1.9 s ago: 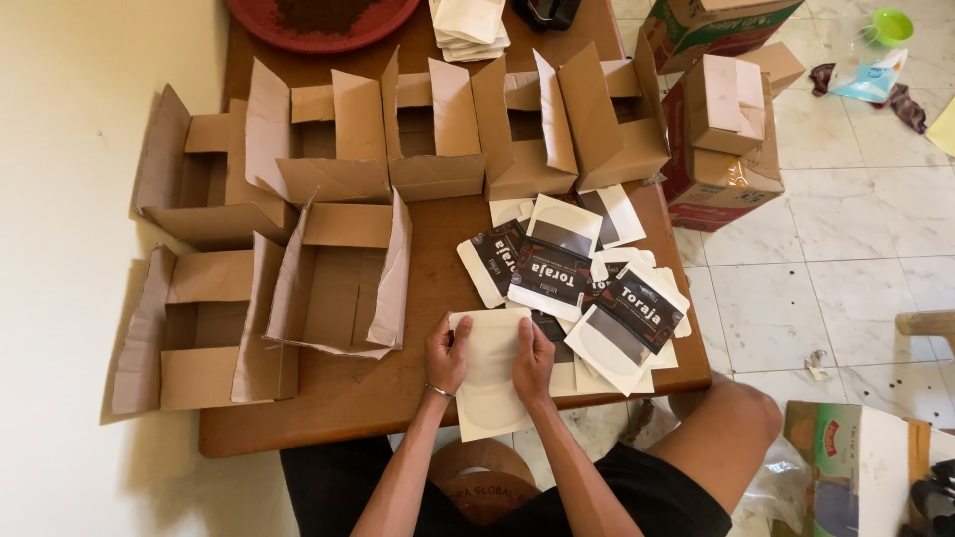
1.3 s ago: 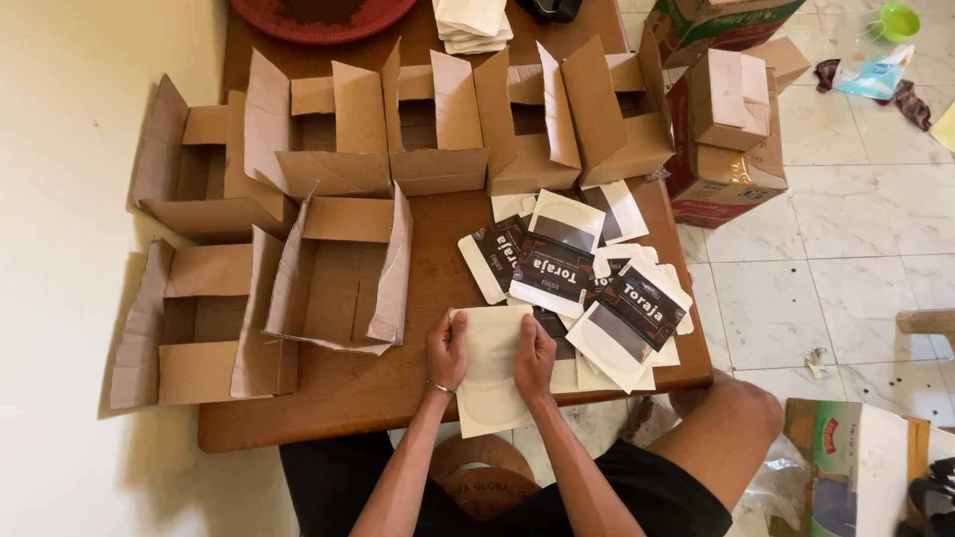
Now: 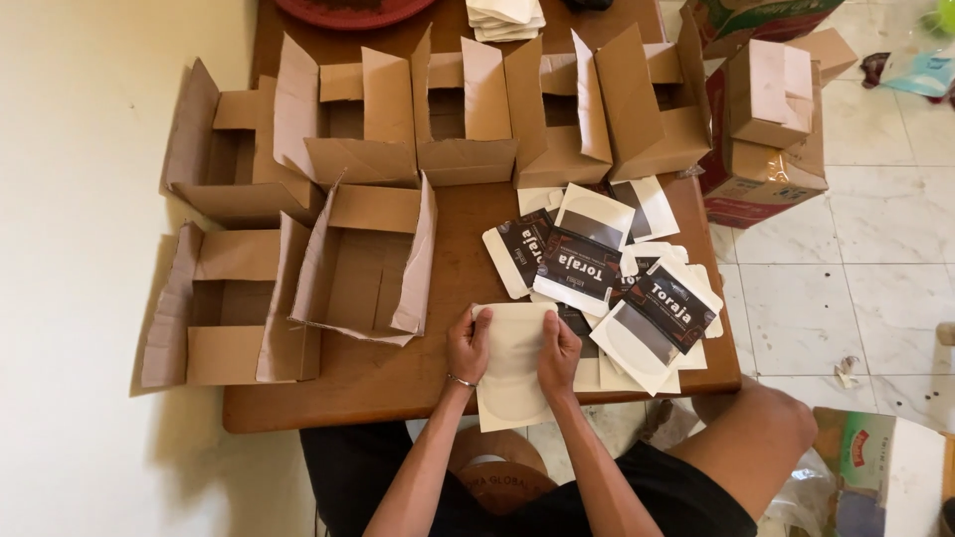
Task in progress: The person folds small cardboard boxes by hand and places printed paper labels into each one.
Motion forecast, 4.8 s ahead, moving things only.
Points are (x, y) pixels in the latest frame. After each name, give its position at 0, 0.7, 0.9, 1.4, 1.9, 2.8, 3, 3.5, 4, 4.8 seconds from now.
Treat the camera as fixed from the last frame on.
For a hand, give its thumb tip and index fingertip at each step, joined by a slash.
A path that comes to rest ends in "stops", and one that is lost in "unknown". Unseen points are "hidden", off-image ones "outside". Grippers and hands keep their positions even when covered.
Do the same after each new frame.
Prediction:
left hand: (487, 310)/(485, 330) (510, 316)/(491, 329) (514, 320)/(491, 330) (518, 318)/(495, 327) (514, 315)/(494, 327) (514, 320)/(492, 325) (513, 318)/(493, 323) (483, 311)/(495, 320) (485, 311)/(496, 322) (487, 335)/(503, 310)
right hand: (553, 318)/(538, 341) (535, 313)/(536, 342) (520, 311)/(529, 338) (521, 314)/(530, 336) (531, 312)/(534, 338) (515, 314)/(527, 333) (513, 316)/(527, 333) (516, 320)/(561, 303) (510, 324)/(536, 310) (519, 326)/(526, 293)

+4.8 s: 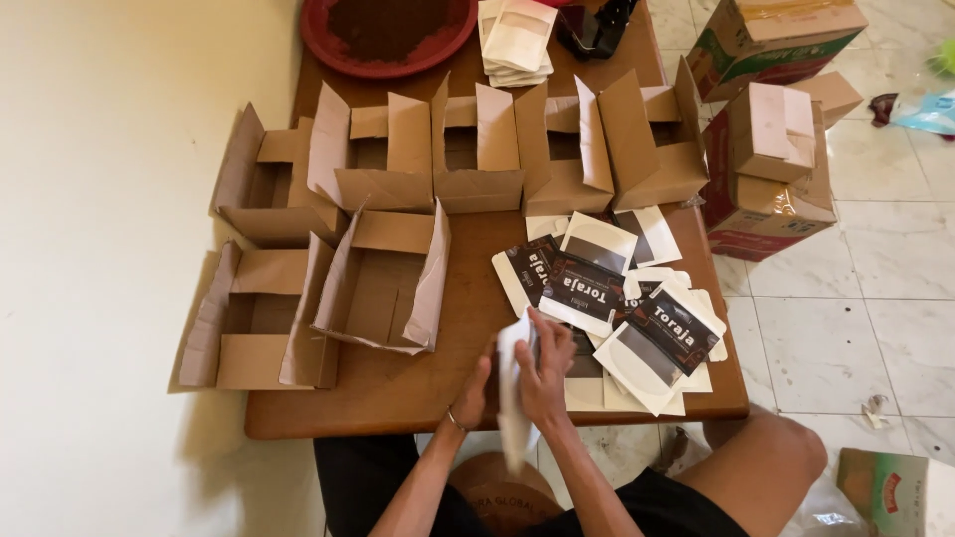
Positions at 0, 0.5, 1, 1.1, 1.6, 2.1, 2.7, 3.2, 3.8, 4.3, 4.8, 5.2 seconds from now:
cream pouch with dark Toraja label: (515, 391) (517, 379) (521, 375) (520, 376) (520, 376) (519, 382) (520, 382) (518, 383) (530, 357) stops
left hand: (490, 347)/(507, 326) (508, 338)/(480, 318) (492, 328)/(500, 350) (489, 329)/(494, 356) (484, 329)/(490, 360) (491, 333)/(491, 363) (504, 338)/(497, 363) (486, 335)/(492, 362) (496, 303)/(507, 310) (499, 312)/(515, 314) (516, 312)/(516, 324) (501, 317)/(508, 329)
right hand: (521, 340)/(528, 310) (539, 344)/(542, 326) (561, 329)/(542, 340) (562, 329)/(543, 346) (550, 327)/(536, 339) (562, 332)/(543, 348) (537, 330)/(532, 341) (559, 335)/(538, 350) (552, 300)/(546, 300) (557, 306)/(544, 304) (544, 299)/(537, 312) (554, 308)/(538, 310)

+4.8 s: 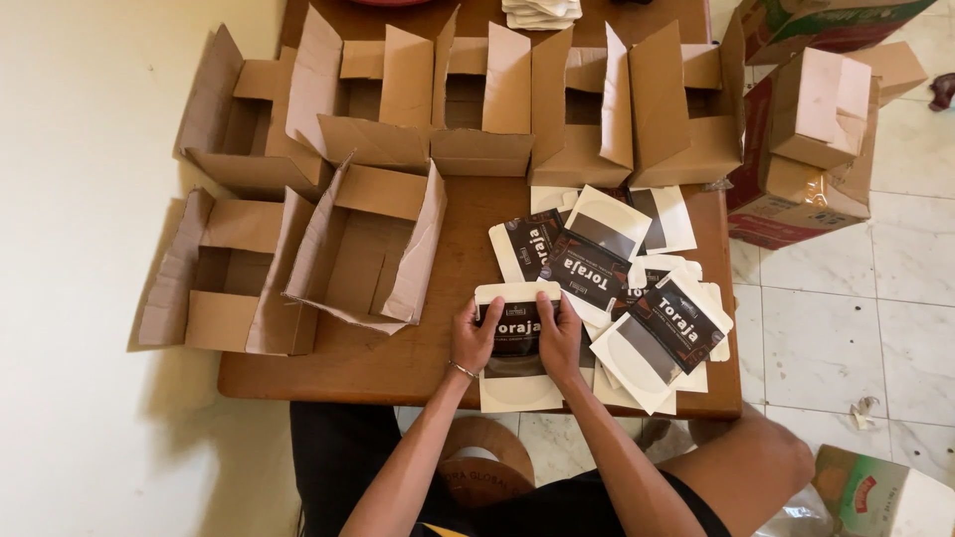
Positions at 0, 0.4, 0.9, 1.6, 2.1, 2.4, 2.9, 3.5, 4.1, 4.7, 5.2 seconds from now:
left hand: (506, 300)/(505, 311) (491, 300)/(497, 312) (504, 300)/(501, 313) (506, 298)/(500, 313) (492, 298)/(498, 314) (504, 299)/(500, 316) (495, 297)/(499, 315) (512, 298)/(501, 317) (497, 296)/(496, 315) (505, 292)/(503, 311) (484, 298)/(497, 320)

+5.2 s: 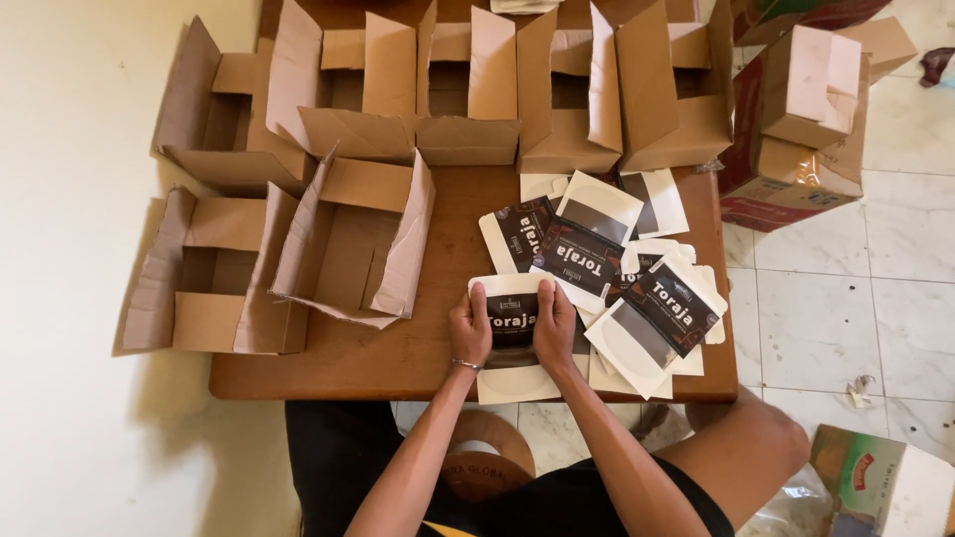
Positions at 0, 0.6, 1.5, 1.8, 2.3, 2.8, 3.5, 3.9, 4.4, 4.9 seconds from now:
cream pouch with dark Toraja label: (513, 337) (506, 341) (517, 326) (504, 339) (503, 349) stops
left hand: (477, 289)/(490, 311) (451, 286)/(496, 295) (482, 303)/(490, 293) (469, 308)/(485, 306) (480, 307)/(478, 339) (471, 311)/(478, 343) (468, 316)/(489, 336) (477, 313)/(487, 347) (496, 321)/(503, 319) (477, 309)/(490, 326)
right hand: (548, 282)/(530, 302) (484, 321)/(501, 280) (562, 288)/(556, 297) (545, 295)/(528, 286) (535, 301)/(523, 296) (551, 303)/(529, 298) (551, 305)/(529, 295) (544, 308)/(528, 295) (528, 311)/(521, 306) (551, 304)/(525, 302)

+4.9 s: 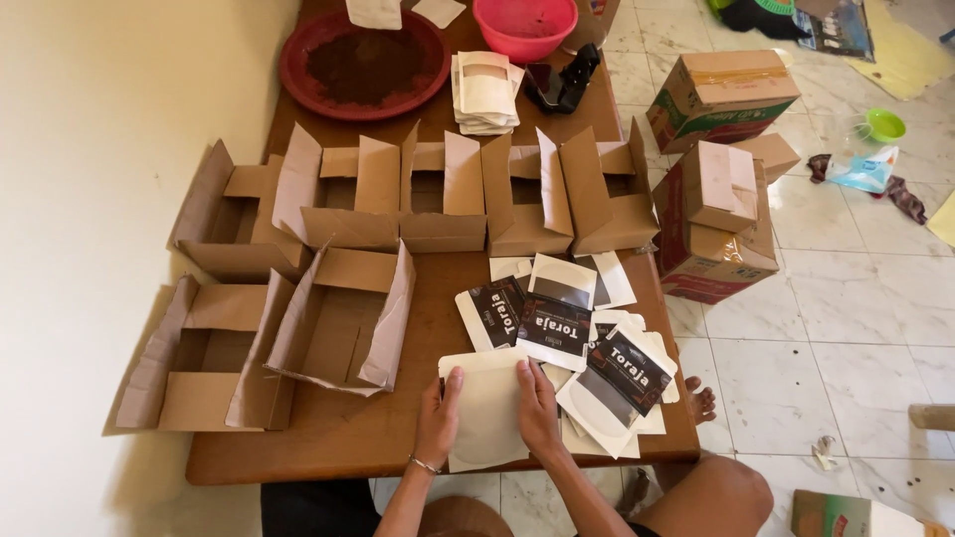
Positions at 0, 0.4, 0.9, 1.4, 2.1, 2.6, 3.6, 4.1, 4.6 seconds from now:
cream pouch with dark Toraja label: (486, 409) (485, 410) (486, 406) (488, 408) (485, 413) (486, 415) (490, 409) (493, 384) (521, 403)
left hand: (458, 371)/(470, 387) (472, 374)/(482, 382) (471, 375)/(481, 380) (449, 374)/(476, 392) (482, 377)/(484, 387) (490, 377)/(484, 399) (478, 378)/(459, 365) outside/(606, 474) outside
right hand: (523, 362)/(501, 363) (506, 366)/(495, 361) (509, 364)/(496, 367) (523, 362)/(502, 373) (496, 371)/(495, 371) (496, 378)/(497, 370) (506, 365)/(503, 357) (536, 353)/(536, 342) (546, 356)/(550, 335)

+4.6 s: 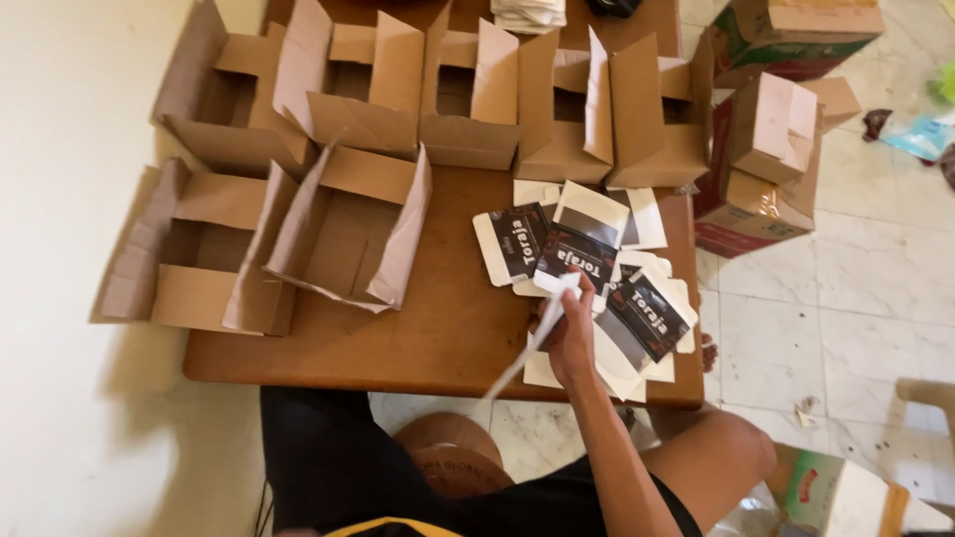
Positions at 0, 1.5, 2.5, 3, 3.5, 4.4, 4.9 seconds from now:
cream pouch with dark Toraja label: (536, 336) (518, 330) (509, 341) stops
left hand: (598, 528)/(607, 516) (482, 287)/(495, 297) (503, 296)/(488, 271) (512, 287)/(510, 294) (509, 295)/(502, 295) (499, 293)/(502, 295) (515, 294)/(506, 300)
right hand: (570, 290)/(575, 270) (562, 295)/(565, 286) (527, 288)/(526, 297) (534, 288)/(531, 298) (528, 291)/(528, 293) (534, 291)/(531, 292) (526, 294)/(530, 291)

